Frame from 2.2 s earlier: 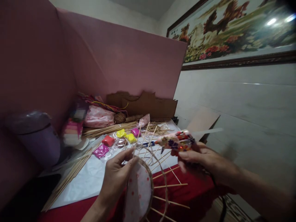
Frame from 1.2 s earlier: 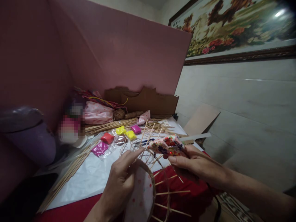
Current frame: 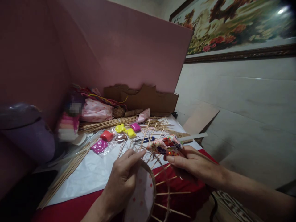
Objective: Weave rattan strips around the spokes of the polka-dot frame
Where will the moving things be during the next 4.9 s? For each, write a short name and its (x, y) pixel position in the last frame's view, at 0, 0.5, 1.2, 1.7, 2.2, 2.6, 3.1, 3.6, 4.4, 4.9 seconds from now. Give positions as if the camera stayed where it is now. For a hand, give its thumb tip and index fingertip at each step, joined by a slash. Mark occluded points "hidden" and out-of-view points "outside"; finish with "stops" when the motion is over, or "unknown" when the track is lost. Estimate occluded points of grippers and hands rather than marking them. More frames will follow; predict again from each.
floral hot glue gun: (168, 147) (168, 147) (170, 148) (169, 149) (171, 151) (171, 150) (171, 151) (171, 150) (195, 134) (185, 142)
left hand: (139, 162)/(150, 152) (140, 162)/(147, 156) (140, 164)/(151, 156) (141, 164)/(152, 157) (142, 163)/(149, 158) (142, 164)/(149, 158) (142, 164)/(150, 159) (143, 164)/(149, 159) (142, 163)/(149, 158) (141, 162)/(147, 157)
right hand: (166, 157)/(180, 173) (166, 158)/(180, 173) (168, 159)/(181, 169) (168, 161)/(173, 170) (170, 163)/(173, 172) (178, 170)/(170, 168) (173, 165)/(169, 171) (170, 161)/(183, 178) (187, 142)/(191, 159) (188, 145)/(184, 141)

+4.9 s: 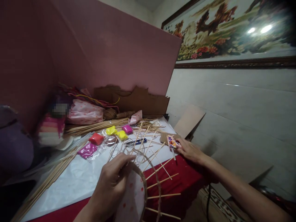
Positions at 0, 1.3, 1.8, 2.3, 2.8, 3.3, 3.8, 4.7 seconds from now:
thin tan rattan strip: (127, 151) (135, 153) (136, 153) (136, 153) (137, 153) (136, 154) (135, 154) (133, 153)
left hand: (132, 164)/(138, 160) (131, 165)/(137, 158) (130, 168)/(141, 155) (131, 168)/(142, 155) (132, 168)/(142, 156) (133, 168)/(140, 161) (133, 165)/(135, 168) (133, 164)/(134, 166)
right hand: (177, 146)/(174, 142) (143, 153)/(141, 150) (143, 153)/(141, 149) (145, 155)/(141, 149) (145, 154)/(142, 149) (144, 153)/(142, 146) (151, 154)/(147, 152) (158, 155)/(152, 149)

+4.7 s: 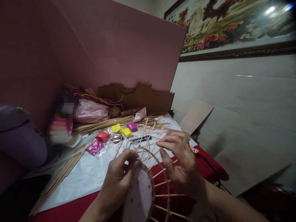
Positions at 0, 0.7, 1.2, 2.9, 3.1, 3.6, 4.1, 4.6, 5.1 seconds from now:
polka-dot frame with wooden spokes: (147, 189) (144, 185) (140, 184) (141, 123) (146, 121) (150, 123) (151, 125) (146, 125) (146, 125)
thin tan rattan strip: (138, 150) (134, 149) (131, 146) (123, 156) (124, 153) (123, 155) (126, 156) (129, 157) (127, 158)
left hand: (139, 161)/(139, 163) (133, 154)/(132, 154) (127, 149)/(121, 147) (117, 123)/(110, 128) (119, 129)/(112, 129) (119, 137)/(122, 136) (126, 140)/(127, 141) (128, 142)/(129, 144) (128, 142)/(128, 142)
right hand: (163, 152)/(157, 146) (186, 149)/(187, 151) (193, 140)/(191, 152) (128, 127)/(131, 123) (141, 124)/(140, 122) (147, 126)/(146, 125) (144, 127)/(143, 128) (141, 131)/(141, 131) (140, 131)/(139, 130)

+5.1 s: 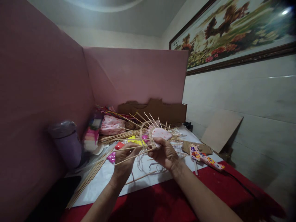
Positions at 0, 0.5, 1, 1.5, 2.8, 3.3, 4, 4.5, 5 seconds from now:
polka-dot frame with wooden spokes: (158, 133) (155, 134) (153, 137) (153, 138) (163, 129) (170, 126) (166, 128) (163, 128) (167, 127)
thin tan rattan strip: (142, 162) (143, 162) (144, 162) (144, 163) (147, 161) (149, 159) (150, 157) (147, 159) (143, 154)
left hand: (142, 148)/(142, 148) (141, 150)/(142, 149) (140, 152)/(145, 149) (139, 152)/(144, 150) (142, 153)/(143, 145) (141, 152)/(145, 149) (141, 150)/(142, 148) (139, 147)/(138, 145) (123, 138)/(123, 137)
right hand: (153, 139)/(152, 138) (153, 139)/(151, 140) (152, 139)/(150, 142) (152, 139)/(150, 140) (161, 136)/(160, 134) (167, 133)/(167, 131) (167, 134)/(165, 134) (164, 136)/(160, 135) (167, 134)/(164, 132)

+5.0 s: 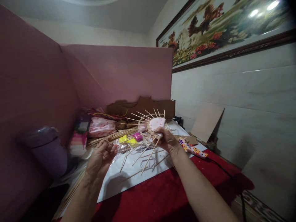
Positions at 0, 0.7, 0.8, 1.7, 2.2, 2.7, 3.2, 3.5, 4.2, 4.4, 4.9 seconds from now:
polka-dot frame with wooden spokes: (154, 124) (154, 125) (153, 125) (146, 129) (144, 130) (146, 130) (146, 130) (145, 131) (149, 132) stops
thin tan rattan strip: (132, 153) (130, 163) (131, 164) (130, 168) (131, 167) (126, 169) (127, 171) stops
left hand: (111, 140)/(111, 139) (120, 152)/(126, 145) (124, 153)/(130, 145) (133, 149)/(133, 152) (132, 148)/(132, 151) (127, 147)/(126, 146) (126, 146)/(126, 145) (127, 147)/(127, 145) (127, 148)/(125, 147) stops
right hand: (155, 131)/(152, 130) (155, 130)/(151, 131) (155, 131)/(150, 130) (148, 136)/(147, 137) (144, 138)/(141, 138) (143, 141)/(141, 141) (143, 140)/(140, 140) (142, 141)/(139, 140) (141, 137)/(141, 135) (140, 137)/(141, 136) (140, 139)/(141, 137)

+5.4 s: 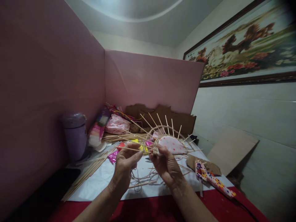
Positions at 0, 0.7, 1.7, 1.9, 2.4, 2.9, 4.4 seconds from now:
left hand: (143, 152)/(139, 148) (139, 152)/(140, 147) (138, 145)/(136, 144) (139, 145)/(140, 143) (141, 148)/(140, 148) (142, 149)/(140, 148) (144, 154)/(145, 158)
right hand: (157, 147)/(159, 145) (158, 147)/(159, 145) (158, 149)/(157, 147) (157, 149)/(156, 147) (156, 151)/(153, 149) (158, 150)/(156, 148) (158, 152)/(156, 150)

